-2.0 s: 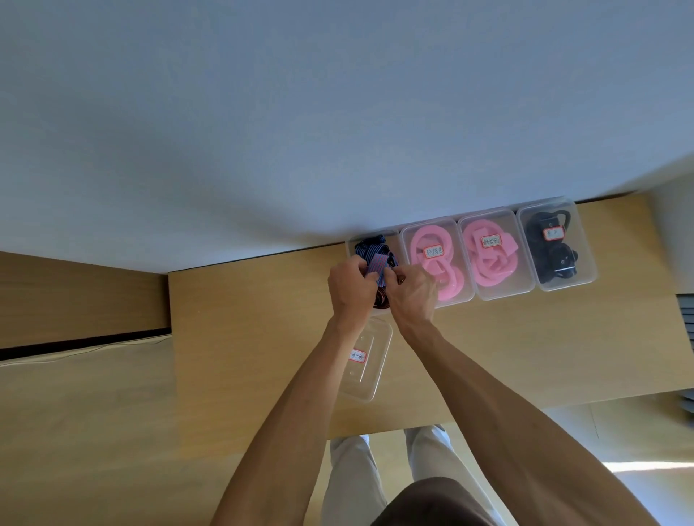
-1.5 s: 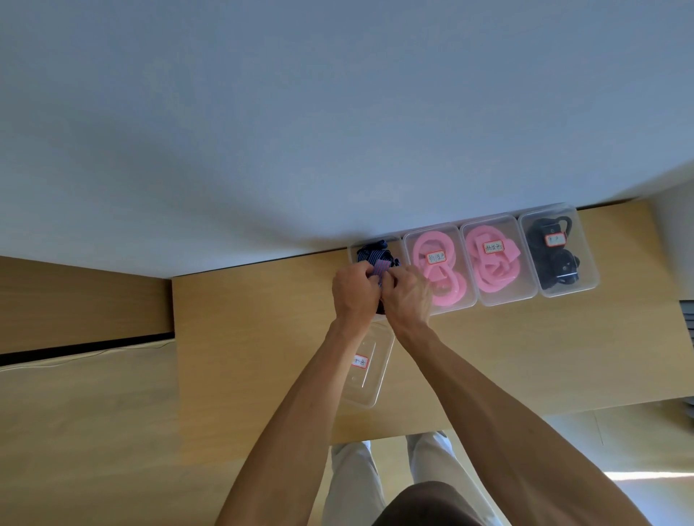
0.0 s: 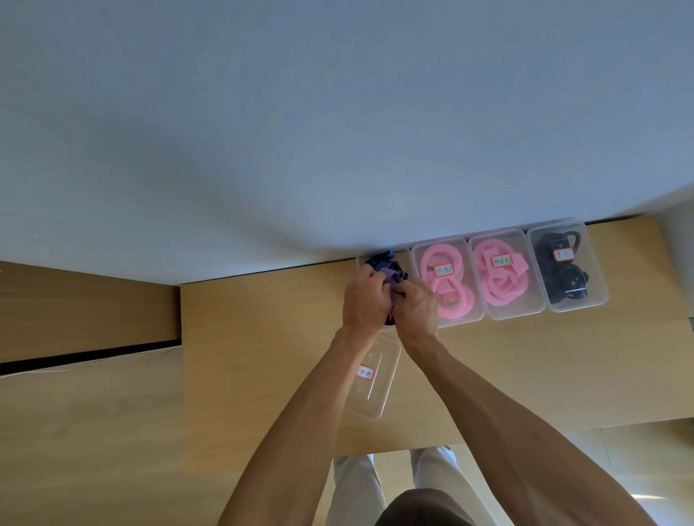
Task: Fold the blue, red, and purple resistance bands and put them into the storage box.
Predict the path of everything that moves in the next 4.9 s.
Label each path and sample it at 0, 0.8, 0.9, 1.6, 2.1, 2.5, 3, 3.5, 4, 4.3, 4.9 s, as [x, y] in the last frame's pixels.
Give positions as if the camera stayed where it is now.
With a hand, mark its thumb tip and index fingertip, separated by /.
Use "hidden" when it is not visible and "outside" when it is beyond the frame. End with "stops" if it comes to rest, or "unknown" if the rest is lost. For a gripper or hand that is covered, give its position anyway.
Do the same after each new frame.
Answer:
purple resistance band: [390, 282] [384, 289] [384, 289] [384, 289] [384, 289] [384, 289] [384, 289] [369, 304] [365, 303] [364, 301] [361, 307]
clear plastic lid with label: [372, 375] [372, 375] [372, 375] [366, 384] [373, 304] [386, 303] [381, 305] [370, 302] stops
clear storage box for resistance bands: [387, 290] [387, 290] [387, 290] [387, 290] [387, 290] [387, 290] [382, 295] [370, 305] stops
left hand: [382, 283]/[383, 281] [341, 301]/[349, 304] [333, 331]/[330, 326] [335, 380]/[340, 374] [333, 294]/[341, 291] [353, 293]/[357, 302] [357, 300]/[355, 297] [337, 285]/[343, 290] [334, 289]/[345, 276] [333, 284]/[339, 275] [337, 282]/[340, 288]
right hand: [400, 298]/[395, 299] [418, 311]/[407, 305] [420, 330]/[410, 324] [398, 374]/[403, 365] [408, 289]/[407, 275] [418, 289]/[412, 286] [409, 295]/[404, 289] [401, 289]/[398, 282] [398, 282]/[391, 269] [396, 279]/[391, 271] [400, 287]/[395, 282]

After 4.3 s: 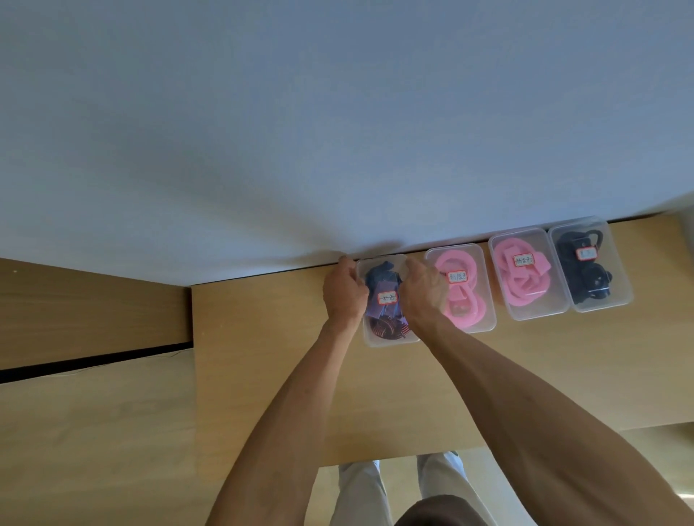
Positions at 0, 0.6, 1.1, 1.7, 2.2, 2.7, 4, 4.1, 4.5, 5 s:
clear plastic lid with label: [387, 300] [388, 304] [386, 308] [386, 307] [388, 304] [387, 305] [390, 304] [391, 299] [397, 291] [395, 290]
left hand: [352, 284]/[357, 274] [356, 282]/[360, 288] [371, 345]/[362, 290] [377, 337]/[361, 284] [381, 309]/[373, 284] [381, 299]/[372, 266] [388, 316]/[369, 276] [388, 312]/[369, 270] [400, 318]/[393, 272] [464, 331]/[461, 280]
right hand: [415, 279]/[409, 271] [420, 287]/[414, 282] [395, 327]/[403, 280] [403, 318]/[409, 286] [382, 321]/[402, 288] [381, 324]/[397, 269] [396, 326]/[398, 285] [396, 319]/[399, 278] [434, 303]/[434, 263] [508, 315]/[508, 275]

